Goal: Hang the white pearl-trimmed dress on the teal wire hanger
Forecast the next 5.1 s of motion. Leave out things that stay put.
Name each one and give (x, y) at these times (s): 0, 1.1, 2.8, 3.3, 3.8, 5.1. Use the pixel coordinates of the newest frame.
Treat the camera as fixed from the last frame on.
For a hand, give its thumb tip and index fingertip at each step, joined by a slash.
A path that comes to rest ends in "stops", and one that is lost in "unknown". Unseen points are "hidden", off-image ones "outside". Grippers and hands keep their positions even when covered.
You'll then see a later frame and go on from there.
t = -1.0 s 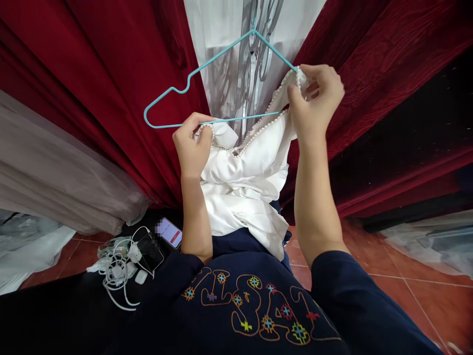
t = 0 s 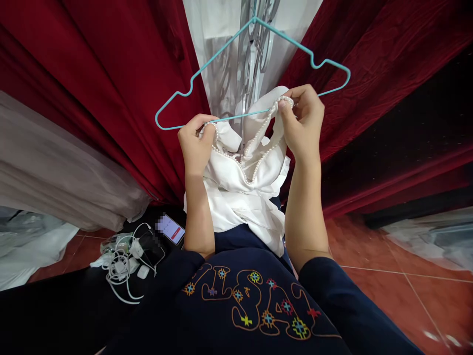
white pearl-trimmed dress: (245, 193) (237, 179) (247, 170) (246, 169) (246, 169) (238, 174)
teal wire hanger: (251, 77) (266, 73) (258, 76) (258, 73) (250, 79) (253, 80)
left hand: (210, 128)/(221, 123) (183, 51)/(180, 42) (221, 113)/(222, 115) (221, 113)/(220, 116) (219, 117)/(220, 117) (187, 105)/(179, 91)
right hand: (277, 99)/(281, 103) (279, 105)/(283, 108) (380, 81)/(361, 90) (378, 79)/(377, 85) (336, 52)/(361, 25) (242, 131)/(239, 119)

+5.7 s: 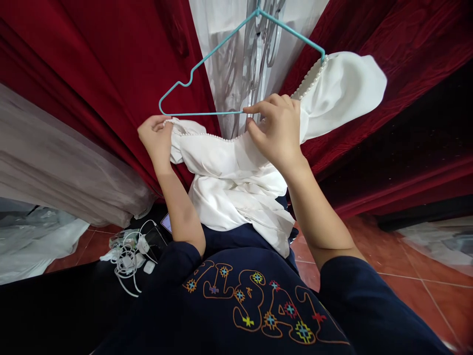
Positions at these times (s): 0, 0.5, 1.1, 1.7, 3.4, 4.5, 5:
white pearl-trimmed dress: (238, 175) (244, 181) (245, 181) (246, 188) (242, 181) (246, 167) (249, 168)
teal wire hanger: (257, 71) (249, 71) (238, 70) (249, 71) (269, 66) (265, 67) (254, 70)
left hand: (169, 119)/(168, 117) (205, 106)/(216, 110) (200, 110)/(210, 115) (210, 109)/(216, 115) (180, 58)/(170, 29) (195, 107)/(200, 115) (195, 109)/(199, 116)
right hand: (245, 115)/(241, 114) (245, 119)/(240, 114) (317, 77)/(309, 65) (345, 130)/(338, 117) (293, 107)/(286, 111) unknown

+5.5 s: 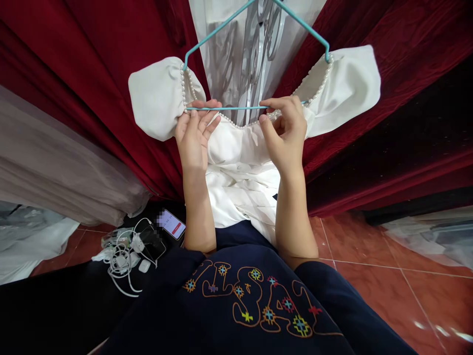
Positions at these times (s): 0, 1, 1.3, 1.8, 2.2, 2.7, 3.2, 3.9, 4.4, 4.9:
left hand: (193, 106)/(201, 110) (188, 115)/(195, 121) (184, 117)/(190, 121) (180, 117)/(181, 114) (187, 112)/(192, 105) (179, 110)/(186, 105) (207, 116)/(196, 101) (206, 116)/(186, 88) (180, 83)/(170, 66) (169, 85)/(148, 62)
right hand: (258, 118)/(256, 108) (251, 126)/(251, 108) (252, 125)/(252, 108) (252, 124)/(253, 108) (252, 125)/(252, 108) (251, 125)/(252, 108) stops

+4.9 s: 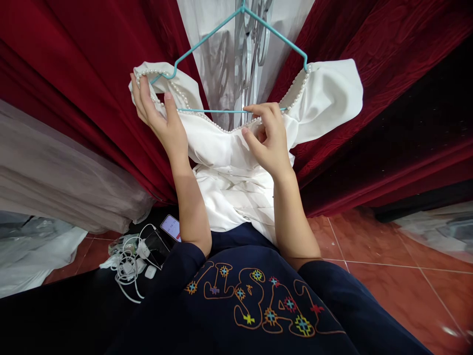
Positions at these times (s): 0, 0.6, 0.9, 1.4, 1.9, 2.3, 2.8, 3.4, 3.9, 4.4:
white pearl-trimmed dress: (234, 173) (231, 176) (231, 180) (235, 181) (240, 183) (245, 174) (244, 191) (237, 187) (239, 189) (240, 190)
teal wire hanger: (238, 69) (237, 68) (229, 66) (226, 66) (217, 63) (220, 68) (232, 68) (268, 64) (266, 64) (259, 68)
left hand: (166, 96)/(145, 76) (157, 138)/(153, 125) (163, 144)/(168, 134) (177, 107)/(200, 106) (181, 105)/(209, 108) (180, 106)/(208, 109) (190, 114)/(215, 110) (170, 130)/(172, 126) (190, 97)/(191, 69) (187, 112)/(182, 105)

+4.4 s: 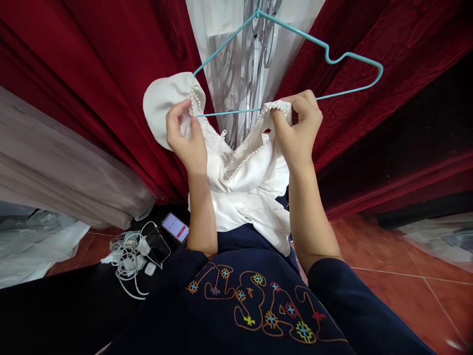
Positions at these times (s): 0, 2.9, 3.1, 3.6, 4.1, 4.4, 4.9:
white pearl-trimmed dress: (242, 190) (243, 174) (241, 174) (240, 172) (239, 169) (238, 176) (240, 178)
teal wire hanger: (266, 69) (252, 66) stops
left hand: (192, 111)/(187, 104) (198, 83)/(202, 58) (191, 93)/(180, 84) (184, 59)/(191, 45) (156, 77)/(146, 79) (174, 114)/(163, 115) (193, 111)/(191, 111)
right hand: (274, 104)/(272, 110) (306, 46)/(307, 43) (272, 97)/(263, 90) (258, 114)/(252, 111) (262, 112)/(254, 111) (264, 112)/(254, 110) (263, 116)/(252, 108)

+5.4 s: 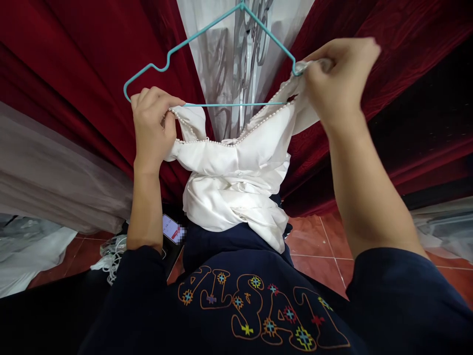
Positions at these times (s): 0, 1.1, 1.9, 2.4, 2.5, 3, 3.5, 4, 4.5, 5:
white pearl-trimmed dress: (236, 176) (235, 188) (237, 185) (236, 176) (237, 171) (240, 176) (236, 179) (234, 169) (237, 180) (238, 176)
teal wire hanger: (231, 65) (263, 66) (261, 64) (244, 65) (244, 65) (242, 66) (247, 66) (251, 67) (249, 66) (239, 69)
left hand: (184, 110)/(183, 110) (158, 126)/(146, 128) (206, 84)/(225, 67) (224, 115)/(243, 110) (224, 113)/(241, 109) (232, 115)/(244, 110) (220, 105)/(226, 89) (129, 65)/(136, 76) (203, 120)/(208, 116) (204, 113)/(210, 112)
right hand: (314, 71)/(301, 63) (292, 104)/(287, 99) (284, 109)/(277, 104) (337, 98)/(348, 89) (351, 92)/(368, 86) (326, 30)/(347, 6) (252, 120)/(243, 112) (256, 120)/(246, 111) (258, 120)/(244, 109) (317, 77)/(311, 60)

